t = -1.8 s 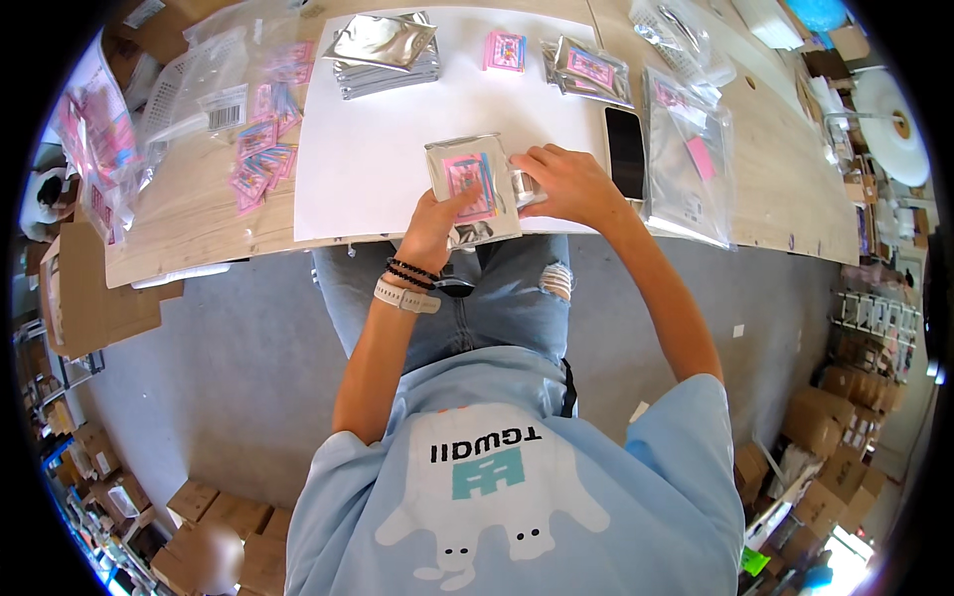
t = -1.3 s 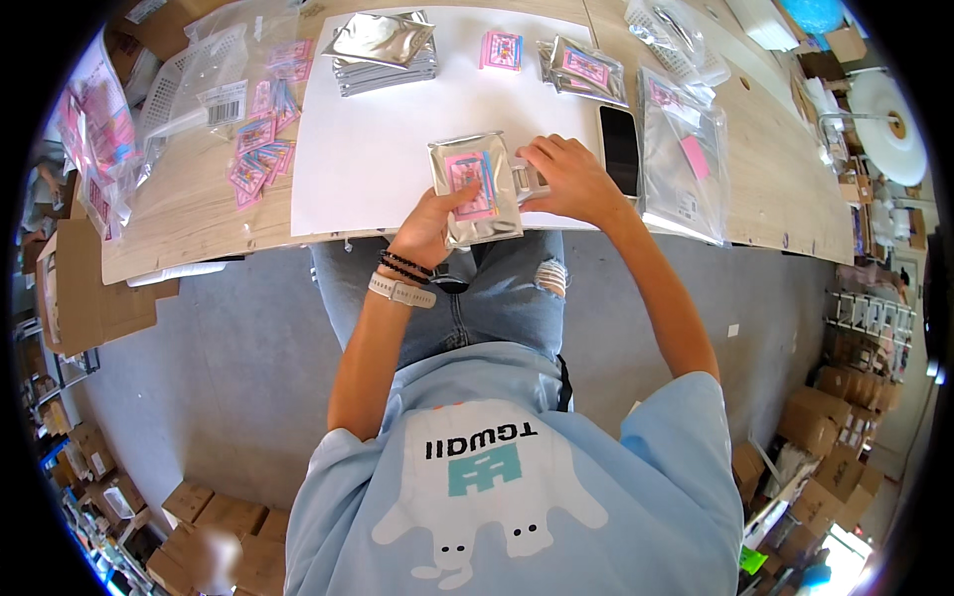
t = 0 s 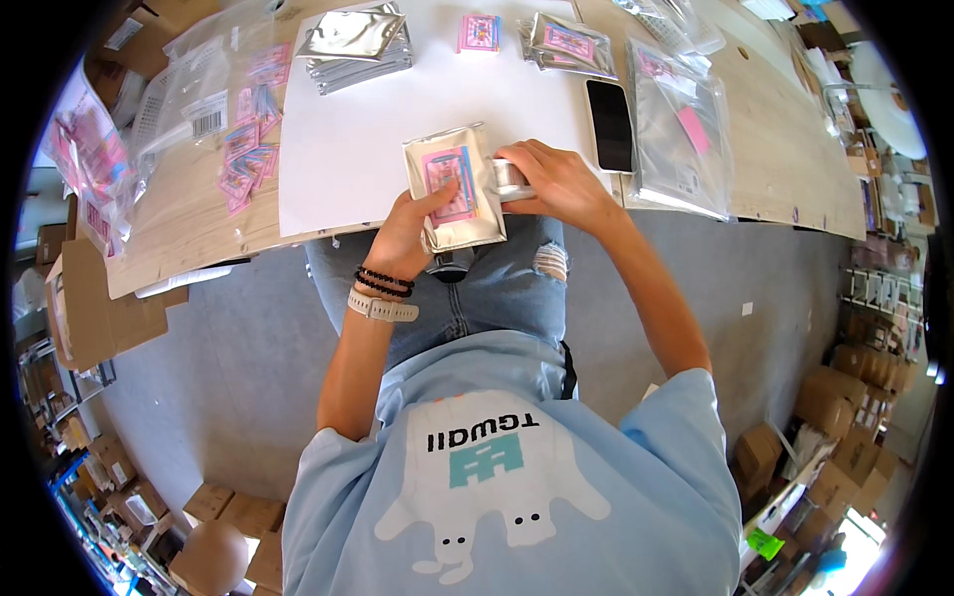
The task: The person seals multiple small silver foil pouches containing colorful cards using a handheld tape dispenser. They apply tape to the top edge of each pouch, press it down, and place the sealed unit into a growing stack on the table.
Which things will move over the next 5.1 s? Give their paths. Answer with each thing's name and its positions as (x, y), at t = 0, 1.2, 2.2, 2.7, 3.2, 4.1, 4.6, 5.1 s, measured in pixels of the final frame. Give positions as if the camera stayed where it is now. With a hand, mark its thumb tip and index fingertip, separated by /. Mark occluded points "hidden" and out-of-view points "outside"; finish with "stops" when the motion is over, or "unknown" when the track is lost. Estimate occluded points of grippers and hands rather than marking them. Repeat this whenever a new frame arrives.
silver foil pouch with pink card: (455, 188) (446, 195) (375, 183) (367, 189) (360, 190) (397, 185) (590, 40) (574, 49)
white tape dispenser: (514, 179) (499, 181) (476, 181) stops
left hand: (451, 181)/(463, 173) (444, 189)/(454, 181) (385, 195)/(384, 176) (378, 201)/(376, 183) (363, 203)/(369, 185) (370, 204)/(385, 183) (399, 229)/(415, 217) (389, 241)/(406, 236)
right hand: (504, 209)/(500, 157) (502, 166)/(504, 169) (455, 167)/(458, 153) (442, 177)/(443, 174) (434, 174)/(434, 167) (456, 200)/(451, 189) (635, 39)/(628, 44) (363, 74)/(351, 47)

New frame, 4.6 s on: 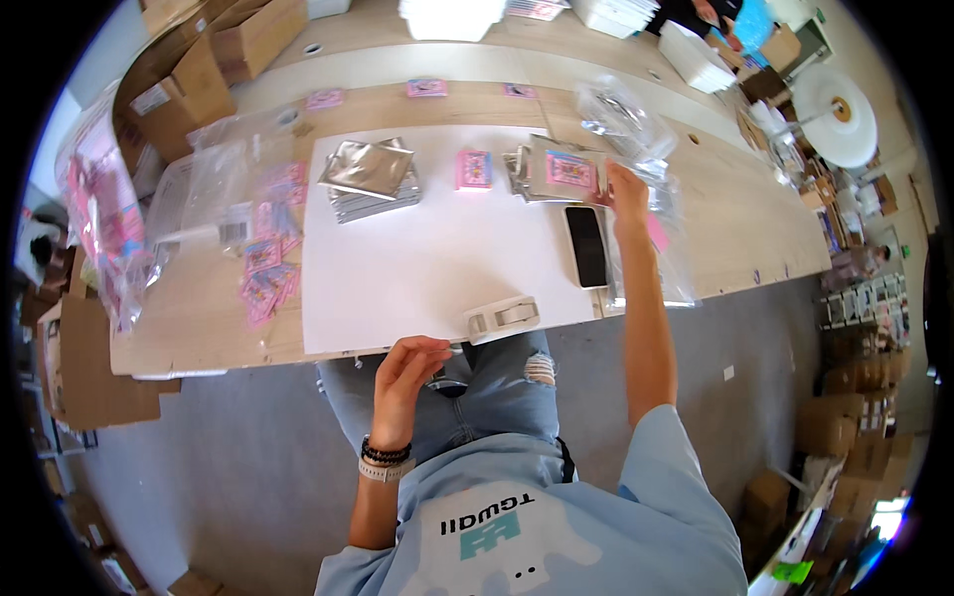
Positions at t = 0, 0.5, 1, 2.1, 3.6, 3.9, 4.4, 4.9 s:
silver foil pouch: (367, 167) (368, 160) (376, 247) (419, 305) (402, 304) (400, 309) (422, 306) (423, 306)
pink illustrated card: (474, 168) (474, 168) (474, 168) (479, 171) (400, 315) (399, 316) (423, 306) (424, 305)
left hand: (424, 353)/(437, 342) (415, 362)/(428, 357) (376, 340)/(390, 322) (402, 348)/(406, 321) (392, 351)/(393, 320) (392, 349)/(396, 322) (411, 340)/(413, 313) (408, 339)/(411, 313)
right hand: (606, 164)/(601, 168) (382, 205)/(373, 178) (428, 267)/(413, 247) (502, 183)/(496, 177) (425, 330)/(418, 321) (430, 329)/(410, 320) (512, 341)/(500, 293) (526, 345)/(527, 294)

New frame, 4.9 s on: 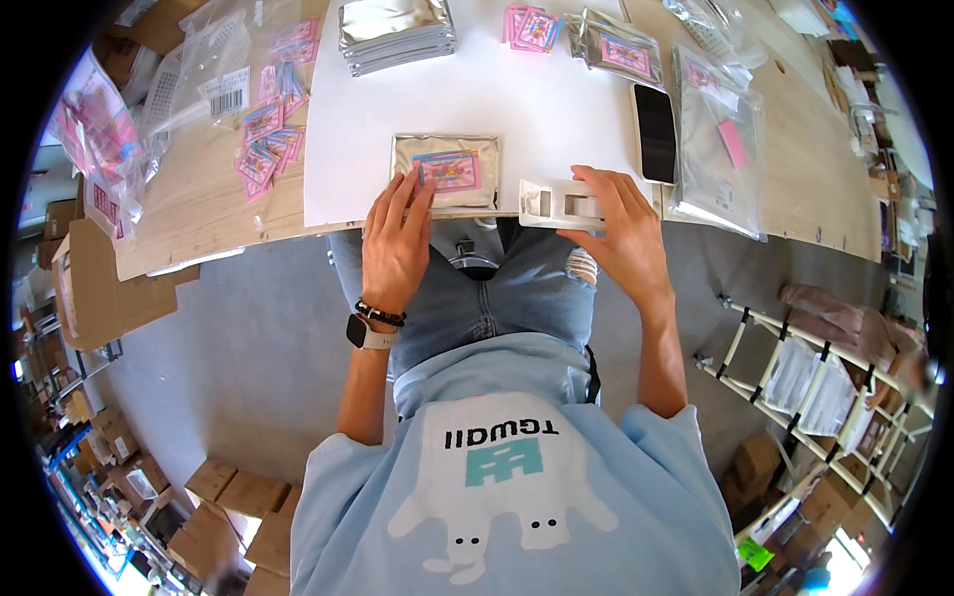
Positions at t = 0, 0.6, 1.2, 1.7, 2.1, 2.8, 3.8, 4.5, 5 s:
white tape dispenser: (560, 204) (564, 225) (544, 239) (525, 247) (525, 247) (586, 183) (575, 171) stops
silver foil pouch: (446, 173) (458, 174) (458, 177) (458, 177) (458, 177) (458, 177) (469, 191) (473, 200) (472, 191)
pink illustrated card: (447, 171) (457, 180) (456, 178) (456, 178) (456, 178) (456, 178) (468, 192) (474, 200) (472, 191)
left hand: (425, 211)/(430, 180) (430, 218)/(441, 189) (446, 227)/(455, 195) (495, 256)/(496, 246) (493, 256)/(491, 247) (407, 182)/(402, 169) (416, 199)/(410, 189) (420, 205)/(405, 193) (407, 202)/(395, 193)
right hand: (568, 233)/(578, 171) (570, 252)/(582, 192) (554, 266)/(560, 203) (547, 273)/(536, 214) (551, 270)/(536, 218) (597, 204)/(600, 150) (494, 249)/(510, 204) (485, 212)/(479, 226) (485, 206)/(477, 213)

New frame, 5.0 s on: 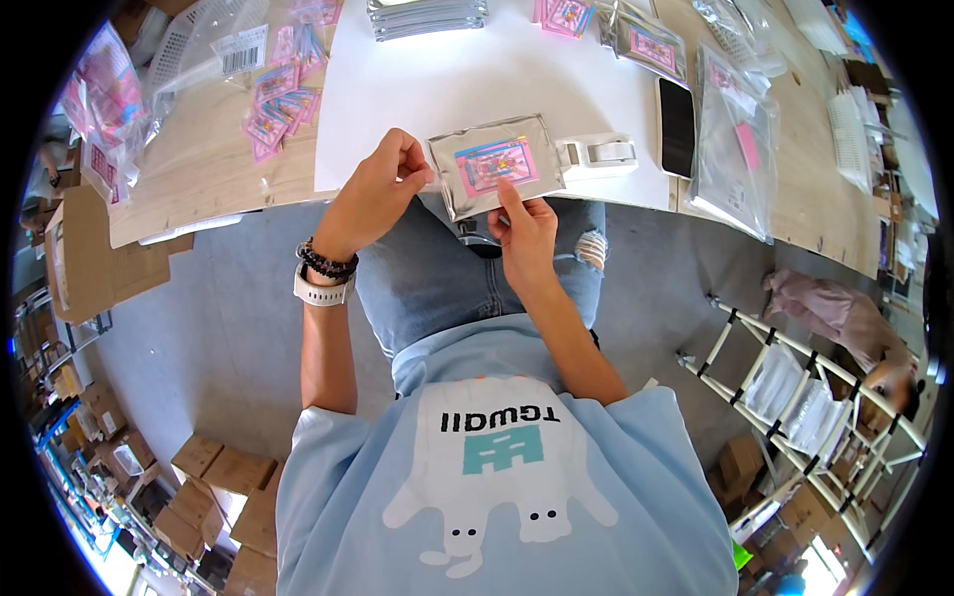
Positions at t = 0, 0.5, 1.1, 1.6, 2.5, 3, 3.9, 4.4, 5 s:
white tape dispenser: (598, 155) (598, 155) (598, 155) (598, 155) (598, 155) (570, 159) (561, 162) (550, 166) (546, 170)
silver foil pouch: (496, 165) (501, 162) (500, 160) (501, 162) (501, 159) (493, 158) (494, 147) (478, 135) (475, 123)
pink illustrated card: (496, 165) (501, 164) (501, 161) (501, 163) (500, 162) (490, 161) (489, 144) (476, 137) (473, 123)
left hand: (426, 172)/(414, 161) (427, 170)/(413, 158) (412, 177)/(410, 174) (446, 170)/(450, 180) (479, 165)/(485, 164) (466, 160)/(478, 157) (426, 185)/(473, 139) (511, 146)/(503, 134) (504, 134)/(496, 120)
right hand: (505, 182)/(496, 189) (507, 180)/(497, 184) (506, 179)/(497, 182) (504, 181)/(494, 185) (572, 190)/(587, 178) (564, 183)/(558, 136) (552, 174)/(555, 139) (541, 190)/(551, 145) (538, 192)/(553, 147)

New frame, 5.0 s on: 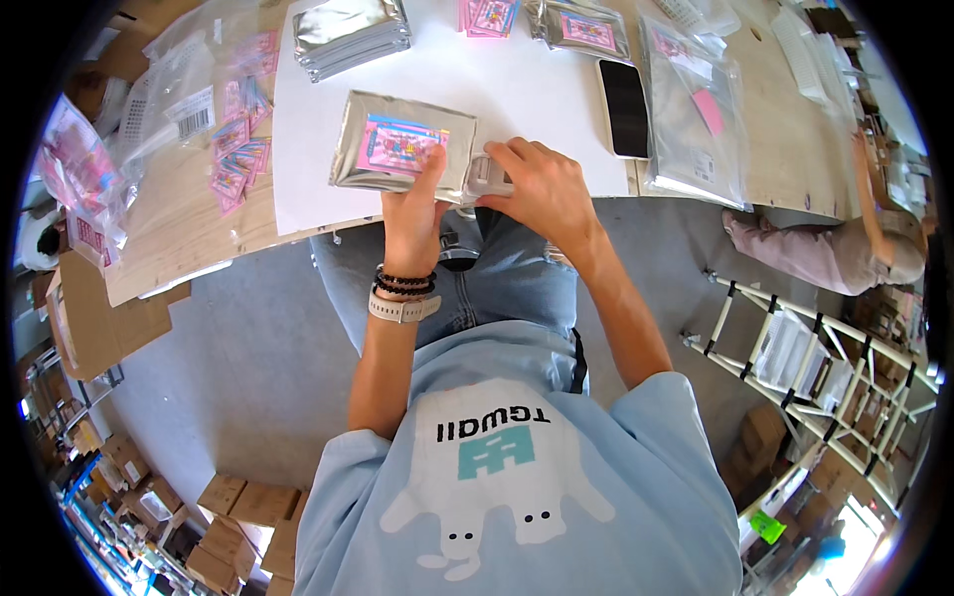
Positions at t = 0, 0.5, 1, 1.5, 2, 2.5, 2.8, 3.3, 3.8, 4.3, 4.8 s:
white tape dispenser: (492, 176) (490, 173) (494, 184) (502, 185) (499, 181) (481, 176) (476, 179) (469, 186) stops
silver foil pouch: (404, 146) (405, 161) (411, 173) (413, 170) (409, 172) (406, 179) (393, 177) (401, 177) (390, 189) stops
pink illustrated card: (402, 146) (402, 161) (406, 171) (410, 170) (403, 169) (397, 181) (386, 177) (394, 182) (384, 192) stops
left hand: (437, 150)/(432, 137) (433, 161)/(435, 148) (435, 170)/(441, 157) (438, 170)/(440, 154) (435, 170)/(437, 151) (434, 179)/(429, 157) (431, 175)/(430, 152) (433, 177)/(433, 158) (440, 186)/(434, 165) stops
right hand: (488, 199)/(492, 152) (491, 200)/(485, 147) (490, 208)/(482, 153) (496, 211)/(495, 154) (495, 205)/(490, 147) (486, 201)/(472, 143) (486, 202)/(468, 147) (476, 202)/(460, 148) (479, 206)/(459, 156) stops

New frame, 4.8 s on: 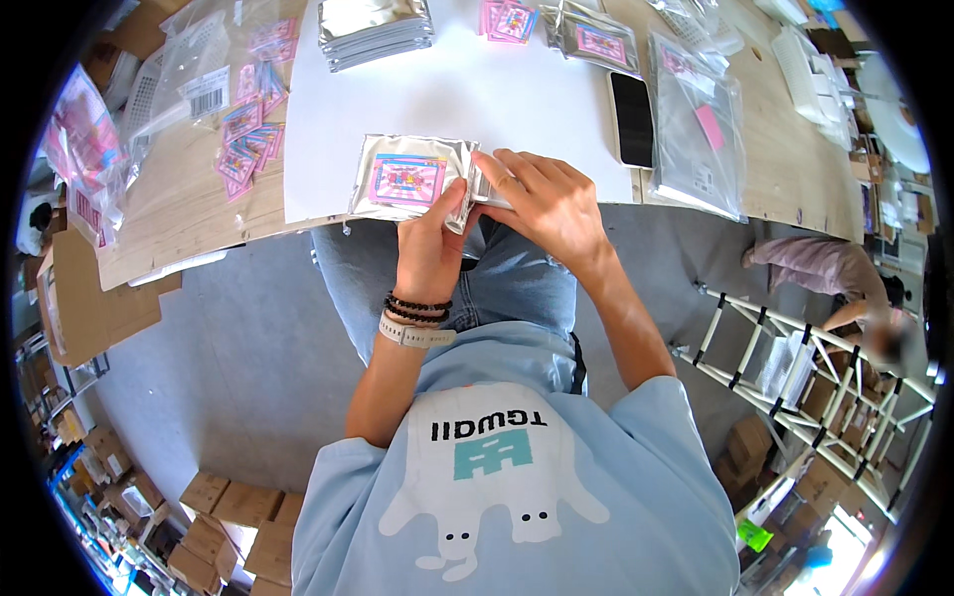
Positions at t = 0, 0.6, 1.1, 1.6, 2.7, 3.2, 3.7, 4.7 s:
white tape dispenser: (489, 186) (484, 185) (512, 160) (542, 165) (542, 165) (542, 165) (536, 194) (548, 158)
silver foil pouch: (413, 180) (399, 178) (376, 172) (358, 176) (399, 164) (422, 162) (454, 140) (454, 140)
pink illustrated card: (407, 180) (393, 181) (369, 172) (351, 181) (399, 170) (419, 157) (451, 142) (451, 142)
left hand: (456, 184)/(454, 169) (447, 188)/(445, 168) (423, 176)/(422, 155) (423, 182)/(412, 165) (456, 202)/(443, 179) (429, 179)/(390, 141) (499, 192)/(510, 174) (416, 144)/(412, 125)
right hand: (493, 210)/(481, 155) (485, 208)/(477, 155) (508, 181)/(517, 125) (464, 179)/(462, 174) (468, 193)/(466, 190) (542, 181)/(560, 146) (533, 216)/(538, 164) (560, 184)/(559, 134)

